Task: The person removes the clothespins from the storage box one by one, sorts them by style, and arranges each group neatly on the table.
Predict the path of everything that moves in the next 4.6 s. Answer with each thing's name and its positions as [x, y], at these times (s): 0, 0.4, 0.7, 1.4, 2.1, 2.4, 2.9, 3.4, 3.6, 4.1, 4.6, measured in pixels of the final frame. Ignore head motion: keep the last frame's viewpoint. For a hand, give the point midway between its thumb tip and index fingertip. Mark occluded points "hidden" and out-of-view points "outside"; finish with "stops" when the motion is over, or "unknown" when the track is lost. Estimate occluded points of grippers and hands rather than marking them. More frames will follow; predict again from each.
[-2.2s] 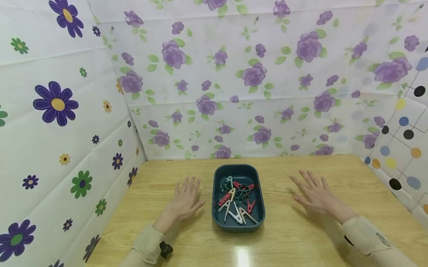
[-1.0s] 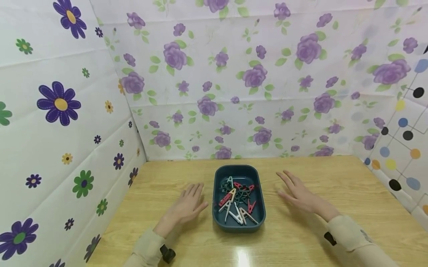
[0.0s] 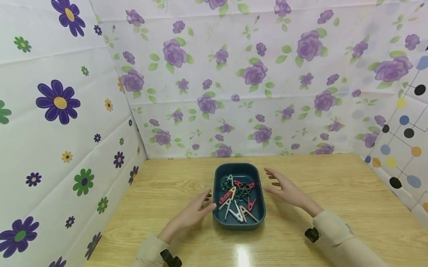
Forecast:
dark green plant clip: [245, 190] [245, 190] [245, 190] [245, 190] [245, 189] [244, 186] [251, 177] [262, 173] [266, 174] [272, 178] [275, 181]
left hand: [211, 194] [217, 199] [216, 200] stops
right hand: [261, 176] [252, 178] [246, 179] [241, 184] [240, 188] [238, 185] [245, 176] [257, 173] [261, 174] [268, 177] [271, 180]

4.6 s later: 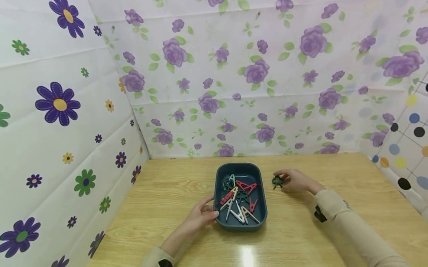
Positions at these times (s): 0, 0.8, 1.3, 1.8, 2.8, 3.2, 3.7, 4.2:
right hand: [274, 181] [273, 179] [266, 171] [256, 169] [237, 184] [236, 191] [236, 194] [237, 194]

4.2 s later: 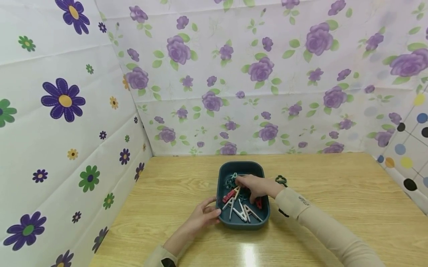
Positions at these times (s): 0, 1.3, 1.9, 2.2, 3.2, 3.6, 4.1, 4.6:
dark green plant clip: [245, 195] [247, 184] [257, 177] [263, 176] [290, 176] [297, 180] stops
right hand: [239, 193] [242, 183] [251, 177] [259, 175] [286, 173] [291, 177] stops

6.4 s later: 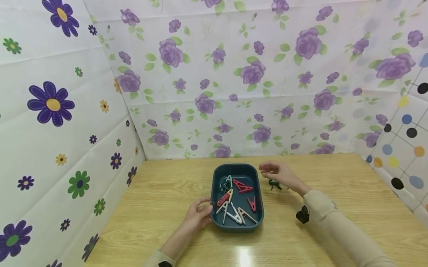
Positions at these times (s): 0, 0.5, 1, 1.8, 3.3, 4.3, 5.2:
right hand: [257, 169] [251, 169] [244, 170] [230, 175] [221, 184] [222, 189] [219, 179]

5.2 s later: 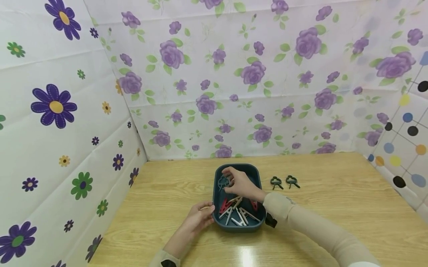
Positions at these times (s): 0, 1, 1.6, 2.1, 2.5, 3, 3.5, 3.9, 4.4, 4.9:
dark green plant clip: [223, 182] [229, 200] [226, 202] [226, 199] [230, 191] [241, 182] [254, 177] [264, 174] [272, 175] [285, 175]
right hand: [221, 179] [227, 198] [223, 201] [223, 199] [226, 189] [237, 180] [249, 175] [258, 172] [267, 173] [279, 173]

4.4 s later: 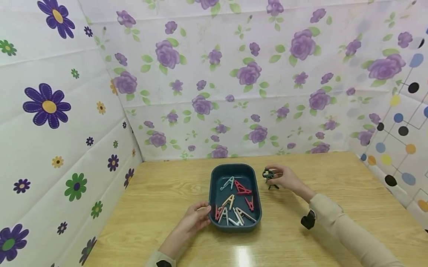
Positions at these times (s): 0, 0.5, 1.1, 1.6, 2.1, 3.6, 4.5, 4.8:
dark green plant clip: [268, 174] [281, 175] [294, 176] [302, 178] stops
right hand: [262, 173] [275, 173] [287, 174] [295, 176] [296, 178] [290, 168] [267, 169] [258, 172]

